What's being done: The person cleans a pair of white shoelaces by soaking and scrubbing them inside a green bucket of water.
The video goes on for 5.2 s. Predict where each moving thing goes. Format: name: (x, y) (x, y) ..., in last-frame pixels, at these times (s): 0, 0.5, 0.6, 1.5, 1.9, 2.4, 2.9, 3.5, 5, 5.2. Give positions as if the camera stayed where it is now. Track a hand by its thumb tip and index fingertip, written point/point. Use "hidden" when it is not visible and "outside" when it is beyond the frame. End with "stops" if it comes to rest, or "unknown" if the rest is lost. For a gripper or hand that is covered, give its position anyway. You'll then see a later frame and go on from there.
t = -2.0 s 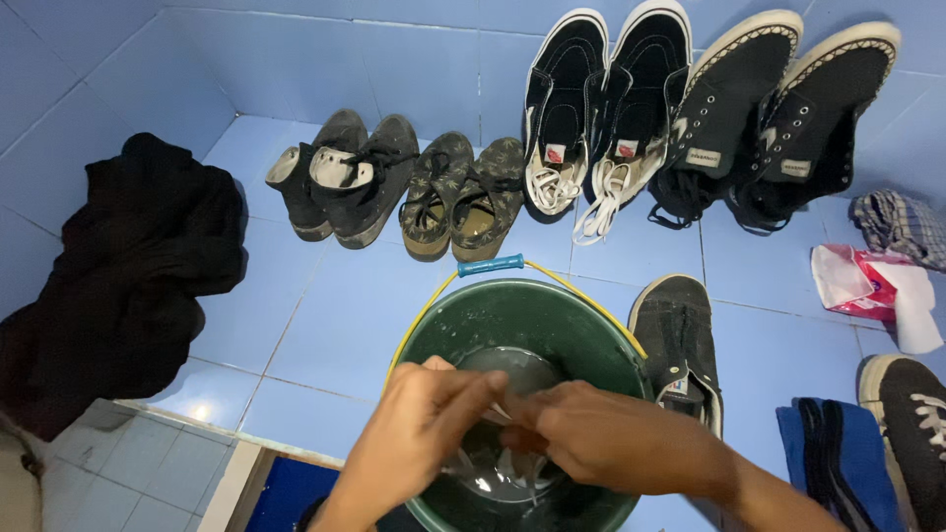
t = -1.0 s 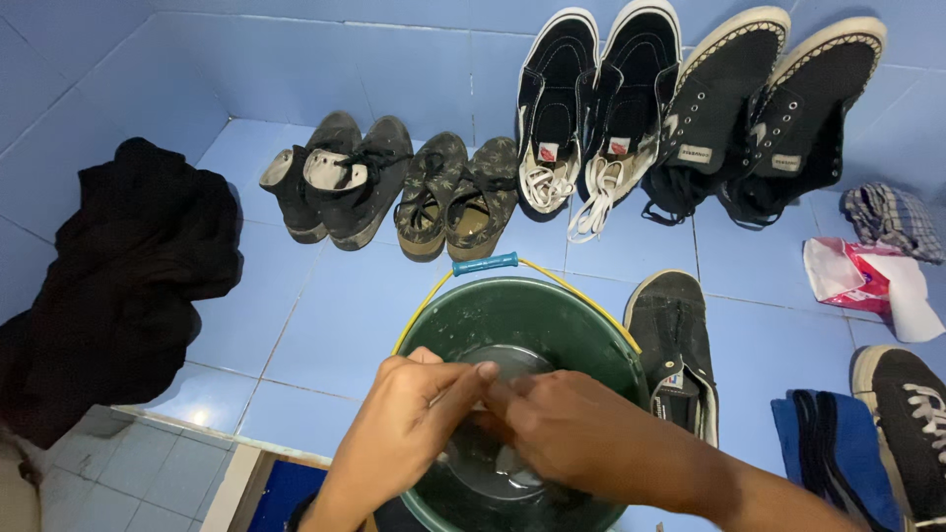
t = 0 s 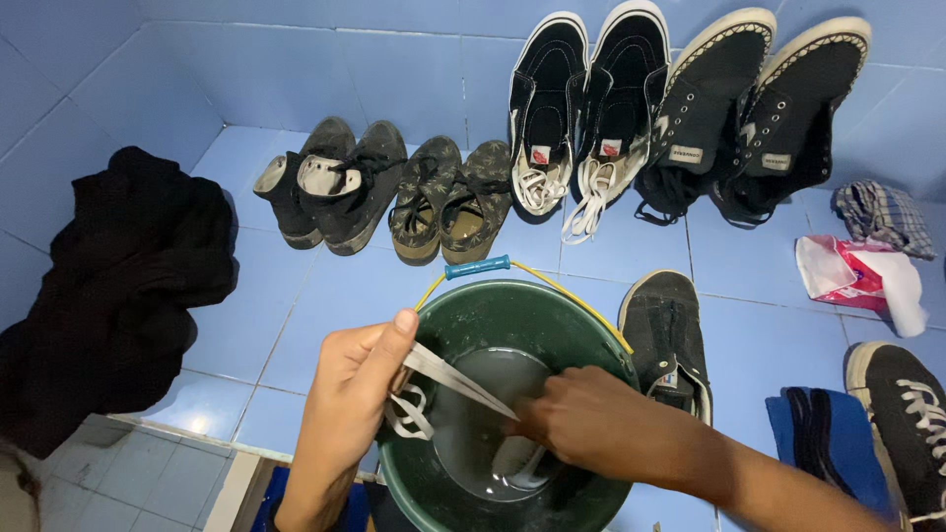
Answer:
wet white shoelaces: (440, 378) (443, 385) (443, 392) (546, 354) (537, 391) (541, 416) (576, 354) (516, 463) (548, 371) (553, 341)
left hand: (411, 316)/(369, 383) (477, 355)/(459, 407) (475, 362)/(490, 402) (501, 427)/(476, 443) (499, 450)/(475, 368) (536, 435)/(551, 405) (487, 410)/(466, 431) (547, 435)/(548, 410) (496, 414)/(477, 419) (489, 428)/(444, 443)
right hand: (544, 433)/(517, 435) (464, 408)/(476, 389) (483, 388)/(493, 393) (582, 305)/(606, 348) (585, 372)/(584, 407) (563, 409)/(572, 405) (650, 288)/(648, 342) (537, 435)/(578, 435) (591, 329)/(588, 344) (609, 280)/(607, 309)

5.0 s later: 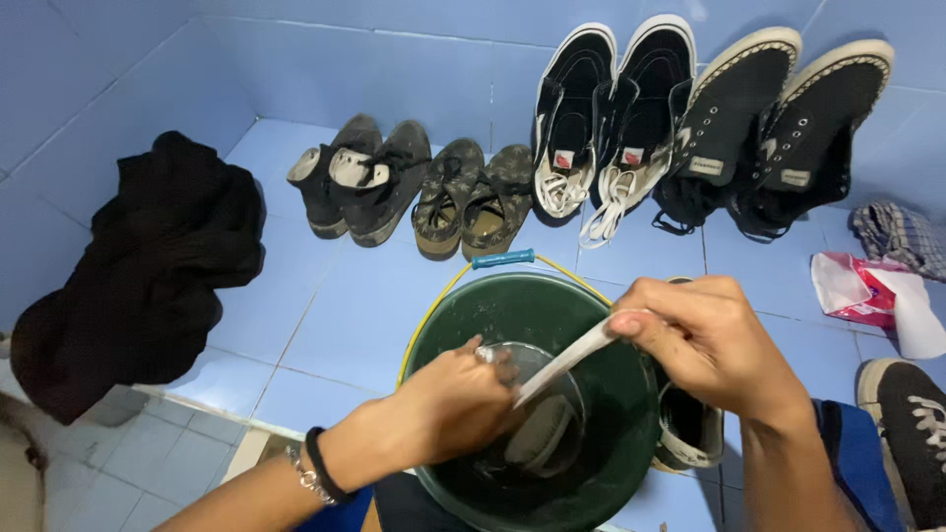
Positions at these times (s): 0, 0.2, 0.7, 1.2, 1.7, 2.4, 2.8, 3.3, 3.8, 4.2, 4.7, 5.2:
wet white shoelaces: (571, 358) (577, 329) (557, 315) (614, 331) (588, 349) (618, 358) (539, 374) (548, 404) (595, 386) (553, 404) (605, 397) (615, 370)
left hand: (515, 400)/(495, 405) (508, 411)/(465, 422) (491, 381)/(448, 435) (458, 355)/(427, 380) (572, 373)/(540, 380) (513, 404)/(474, 406) (512, 404)/(443, 262) (535, 404)/(537, 399) (506, 396)/(511, 362) (566, 425)/(598, 347) (523, 442)/(558, 398) (502, 400)/(461, 406)
right hand: (619, 314)/(614, 330) (637, 270)/(632, 299) (633, 254)/(657, 303) (659, 287)/(666, 333) (560, 342)/(620, 364) (690, 306)/(734, 353) (578, 398)/(613, 396) (561, 385)/(625, 399) (666, 361)/(683, 376) (554, 416)/(613, 414) (684, 363)/(681, 363) (749, 332)/(740, 334)

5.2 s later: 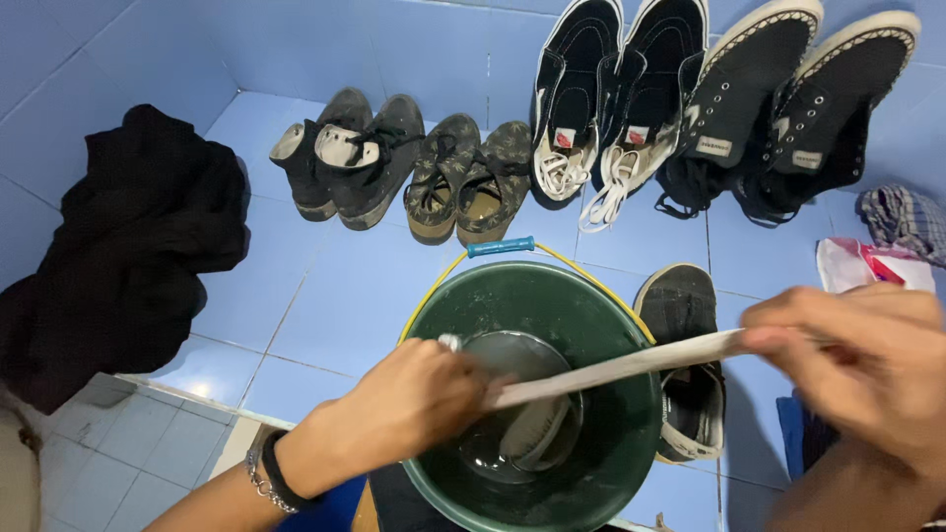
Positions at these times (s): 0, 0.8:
left hand: (500, 397)/(457, 403) (555, 418)/(572, 372)
right hand: (767, 331)/(756, 331) (556, 408)/(603, 414)

